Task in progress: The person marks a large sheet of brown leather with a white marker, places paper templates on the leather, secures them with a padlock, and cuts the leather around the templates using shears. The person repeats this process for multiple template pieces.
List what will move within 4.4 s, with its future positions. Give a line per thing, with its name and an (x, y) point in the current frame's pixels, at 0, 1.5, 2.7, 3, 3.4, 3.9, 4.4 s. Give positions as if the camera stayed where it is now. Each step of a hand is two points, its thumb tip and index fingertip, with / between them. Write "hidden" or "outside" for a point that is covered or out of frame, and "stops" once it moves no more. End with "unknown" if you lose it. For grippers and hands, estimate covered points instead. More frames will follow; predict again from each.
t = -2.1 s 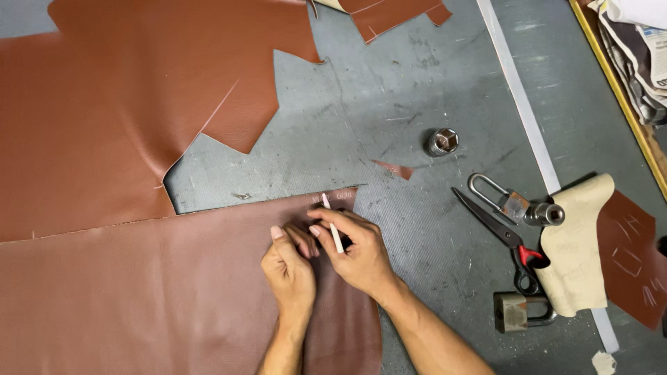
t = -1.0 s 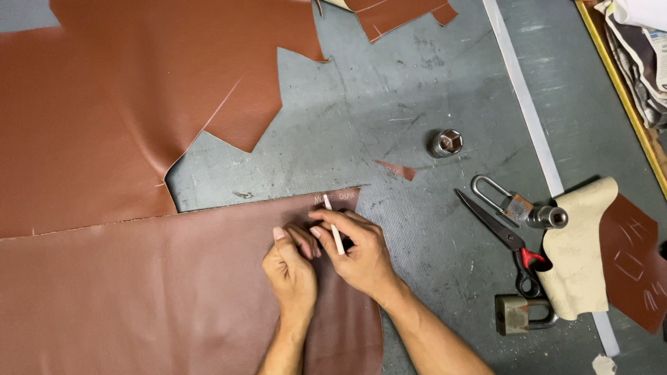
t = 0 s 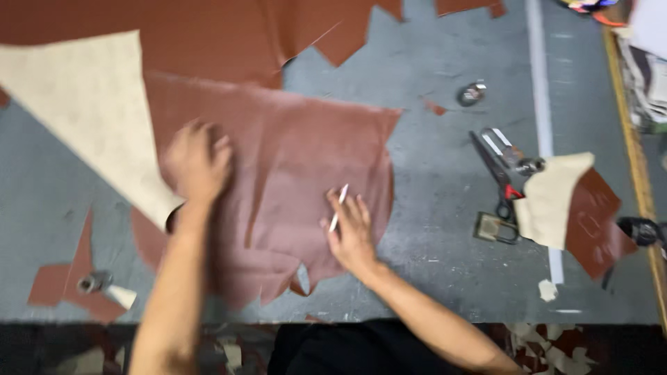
white marker: (339, 208) (399, 191) (388, 180) (422, 175) (572, 230) (565, 230) (559, 247)
cut brown leather panel: (240, 177) (240, 176) (324, 160) (332, 144) outside outside outside
large brown leather sheet: (214, 36) (214, 36) (214, 36) (214, 36) (214, 36) (204, 78) (220, 77)
left hand: (224, 141)/(210, 127) (233, 243)/(210, 229) (373, 251)/(353, 205) (319, 161)/(296, 124) (181, 65)/(158, 32) (251, 93)/(239, 67) (349, 56)/(336, 20)
right hand: (325, 221)/(331, 193) (384, 203)/(385, 179) (365, 185)/(370, 171) (402, 180)/(402, 165) (549, 219)/(568, 213) (531, 221)/(563, 215) (532, 239)/(556, 233)

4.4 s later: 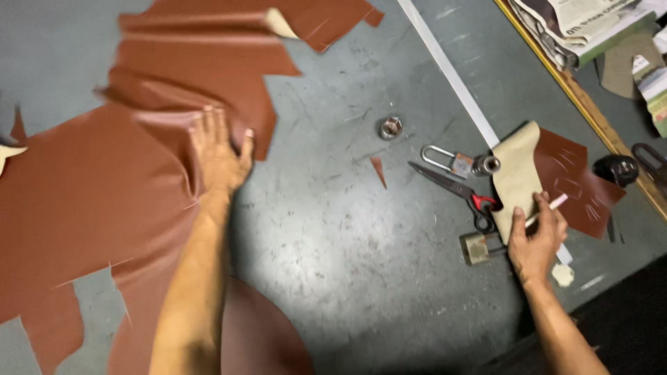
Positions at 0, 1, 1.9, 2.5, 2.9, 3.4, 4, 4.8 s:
white marker: (545, 210) (551, 204) (434, 252) (350, 287) (194, 262) (201, 203) (182, 187) (334, 242)
large brown leather sheet: (146, 193) (171, 186) (118, 332) (123, 358) stops
long cream-backed leather template: (542, 177) (533, 174) (298, 146) (248, 251) (230, 272) (248, 247) (240, 241) (248, 241)
left hand: (250, 132)/(218, 106) (296, 303)/(279, 279) (359, 289)/(325, 268) (288, 323)/(263, 310) (244, 355)/(221, 348) (251, 362)/(229, 354) (233, 369)/(208, 367) (243, 357)/(217, 351)
right hand: (516, 213)/(535, 196) (522, 203)/(541, 189) (247, 205)/(273, 119) (336, 302)/(330, 294) (215, 274)/(189, 274) (195, 228)/(179, 204) (179, 208)/(160, 187) (327, 263)/(320, 237)

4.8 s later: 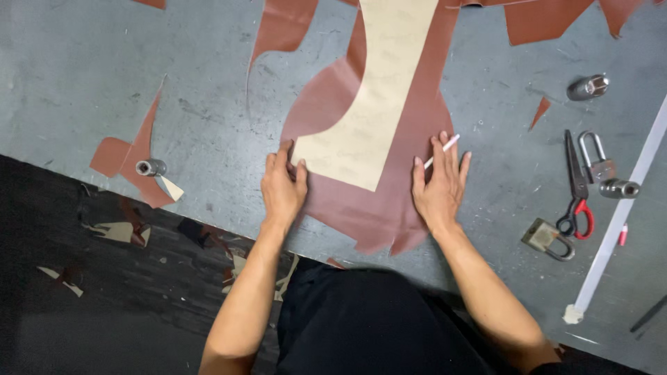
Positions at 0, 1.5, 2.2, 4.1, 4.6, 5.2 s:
white marker: (441, 152) (427, 195) (363, 173) (367, 204) (341, 182) (417, 236)
large brown leather sheet: (427, 68) (306, 10) (294, 23) hidden hidden (297, 14)
long cream-backed leather template: (384, 89) (387, 116) (378, 98) (361, 92) (351, 89) (363, 72)
left hand: (302, 163)/(290, 141) (160, 10)/outside (317, 3)/outside unknown
right hand: (418, 163)/(434, 139) (407, 199)/(427, 184) (342, 187)/(358, 165) (355, 210)/(364, 195) (331, 194)/(336, 176) (396, 239)/(407, 225)

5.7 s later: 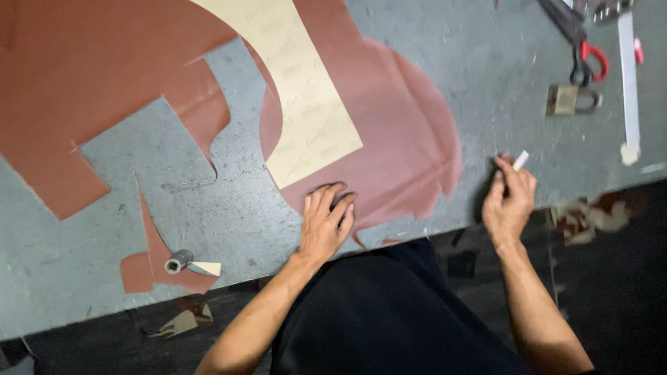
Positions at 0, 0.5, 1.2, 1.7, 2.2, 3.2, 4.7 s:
white marker: (516, 167) (606, 120) (590, 109) stops
small cardboard template with handwriting: hidden hidden outside outside outside (377, 163) (377, 161)
left hand: (349, 208)/(353, 194) (374, 186)/(375, 168) (367, 190)/(368, 176) (377, 195)/(370, 175) (349, 187)/(338, 173) (315, 166)/(306, 148) (354, 185)/(335, 164)
right hand: (500, 176)/(499, 162) (577, 135)/(577, 119) outside unknown

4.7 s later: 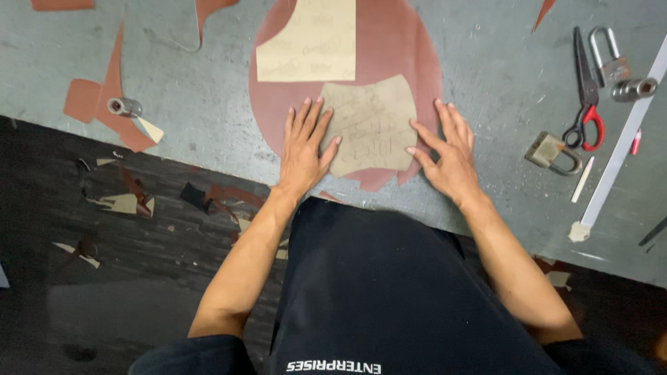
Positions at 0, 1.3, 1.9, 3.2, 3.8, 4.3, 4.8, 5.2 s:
left hand: (338, 140)/(331, 110) (344, 82)/(341, 48) (344, 79)/(340, 47) (323, 113)/(316, 88) (343, 163)/(335, 118) (345, 165)/(337, 117) stops
right hand: (409, 154)/(412, 124) (409, 155)/(413, 126) (410, 154)/(414, 124) (419, 148)/(432, 110) (416, 153)/(420, 124) (417, 152)/(421, 123) (543, 149)/(560, 136) (532, 154)/(566, 140)

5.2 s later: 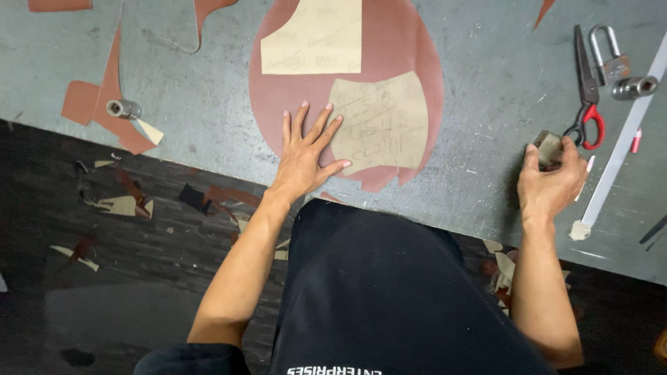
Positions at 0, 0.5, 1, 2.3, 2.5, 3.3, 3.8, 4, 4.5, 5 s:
large brown leather sheet: (386, 52) (386, 52) (386, 52) (386, 52) (386, 52) (386, 52) (342, 116) stops
brass padlock: (550, 151) (401, 117) (387, 131) stops
red and black handled shears: (588, 93) (588, 93) (588, 93) (589, 108) (563, 121) (477, 196) (471, 195) (471, 194) (458, 189) (448, 182)
left hand: (349, 168)/(340, 119) (352, 172)/(344, 117) (343, 150)/(328, 109) (321, 161)/(322, 143) (375, 185)/(377, 170) (406, 193)/(393, 174) (406, 194)/(395, 175) (406, 193)/(395, 174) (405, 194)/(381, 169) (390, 191)/(361, 172)
right hand: (532, 154)/(566, 140) (396, 148)/(400, 118) (546, 121)/(571, 101) (591, 135)/(609, 96) (550, 177)/(544, 158) (525, 237)/(503, 216) (509, 230)/(497, 215) (508, 231)/(495, 215) (494, 221)/(484, 206) (486, 213)/(473, 199)

